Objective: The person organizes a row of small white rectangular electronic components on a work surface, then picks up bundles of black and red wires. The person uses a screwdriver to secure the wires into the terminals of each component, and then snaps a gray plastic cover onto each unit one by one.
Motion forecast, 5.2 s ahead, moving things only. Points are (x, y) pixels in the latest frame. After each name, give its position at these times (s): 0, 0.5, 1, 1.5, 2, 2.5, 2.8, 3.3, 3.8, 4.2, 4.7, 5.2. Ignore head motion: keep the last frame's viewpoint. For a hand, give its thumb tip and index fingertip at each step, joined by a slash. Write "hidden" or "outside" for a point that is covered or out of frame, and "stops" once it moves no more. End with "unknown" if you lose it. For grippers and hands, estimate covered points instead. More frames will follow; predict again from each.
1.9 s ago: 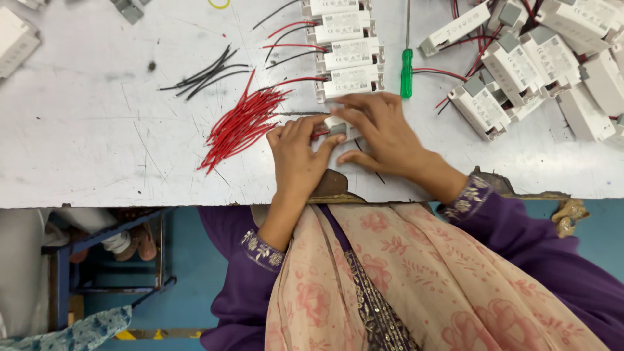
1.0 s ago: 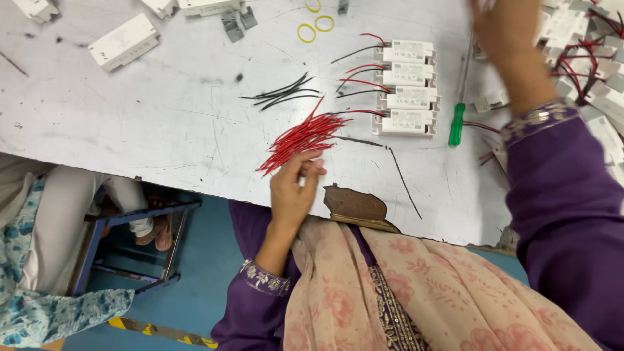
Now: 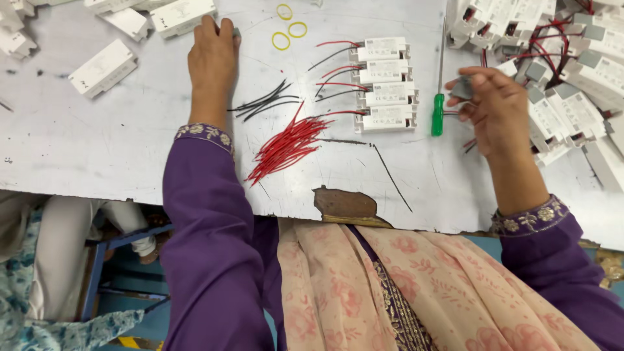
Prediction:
white rectangular component with wires: (387, 118) (387, 118) (390, 172) (391, 186) (385, 187) (389, 183) (391, 183) (380, 177) (394, 179) (388, 175) hidden hidden
white rectangular component with wires: (388, 95) (394, 112) (401, 143) stops
gray plastic cover: (461, 89) (393, 106) (392, 160) (390, 176) (383, 180) (384, 180) (382, 179) (377, 181) (385, 189) (388, 186) hidden hidden
gray plastic cover: (242, 87) (287, 143) (328, 167) hidden hidden hidden hidden hidden hidden hidden (324, 188) (348, 197)
gray plastic cover: (236, 34) (284, 162) hidden hidden hidden hidden hidden hidden hidden hidden (321, 204) (346, 211)
left hand: (236, 37)/(227, 32) (252, 123)/(272, 134) (350, 161)/(354, 157) (362, 184)/(360, 181) (364, 187)/(359, 185) (367, 190)/(362, 187) (368, 187)/(364, 183) (376, 191)/(367, 165) (376, 191)/(379, 171) (371, 182)/(373, 168) (317, 171)/(331, 166) (334, 182)/(349, 174)
right hand: (472, 75)/(459, 72) (391, 110)/(390, 101) (393, 169)/(399, 148) (379, 185)/(381, 164) (377, 194)/(373, 173) (377, 200)/(378, 179) (377, 195)/(374, 169) (372, 189)/(378, 165) (373, 192)/(384, 170) (368, 181)/(382, 167) (508, 73)/(517, 65) (448, 102)/(448, 80)

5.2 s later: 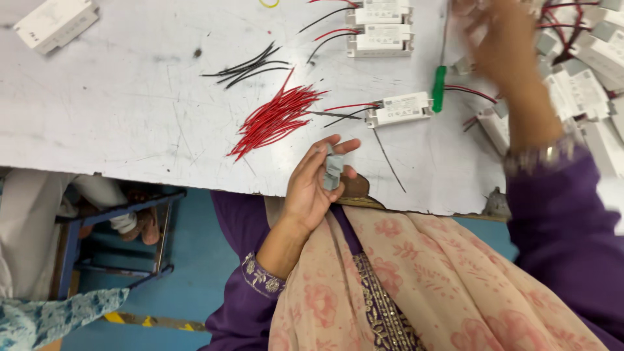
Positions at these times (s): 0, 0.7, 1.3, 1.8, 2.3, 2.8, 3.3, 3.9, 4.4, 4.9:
white rectangular component with wires: (402, 108) (371, 140) (380, 134) (372, 140) (370, 148) (368, 148) (372, 148) (362, 139) stops
gray plastic cover: (334, 164) (350, 163) (395, 138) (371, 133) (363, 145) (363, 143) (365, 146) (364, 146) (366, 151) (370, 154)
gray plastic cover: (331, 179) (344, 187) hidden hidden hidden hidden hidden (340, 147) (343, 151) (344, 151)
left hand: (320, 148)/(338, 138) (332, 149)/(366, 163) (364, 153)/(377, 147) (351, 142)/(345, 135) (351, 147)/(343, 144) (359, 154)/(349, 143) (357, 156)/(349, 145) (359, 156)/(346, 128) (359, 155)/(350, 138) (357, 151)/(349, 140)
right hand: (453, 54)/(454, 26) (365, 163)/(349, 147) (407, 139)/(399, 126) (370, 140)/(365, 122) (367, 148)/(358, 135) (365, 151)/(357, 134) (367, 153)/(362, 141) (358, 153)/(356, 128) (353, 154)/(360, 135) (352, 148)/(361, 134)

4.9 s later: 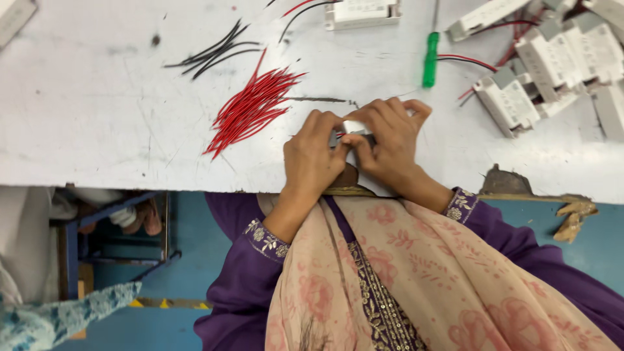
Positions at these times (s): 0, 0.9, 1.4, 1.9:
white rectangular component with wires: (356, 129) (425, 102) (368, 137) (368, 134)
left hand: (348, 137)/(340, 126) (344, 130)/(351, 130) (367, 150)/(357, 117) (363, 144)/(353, 118)
right hand: (343, 134)/(351, 119) (394, 129)/(426, 87) (366, 151)/(364, 124) (356, 148)/(359, 123)

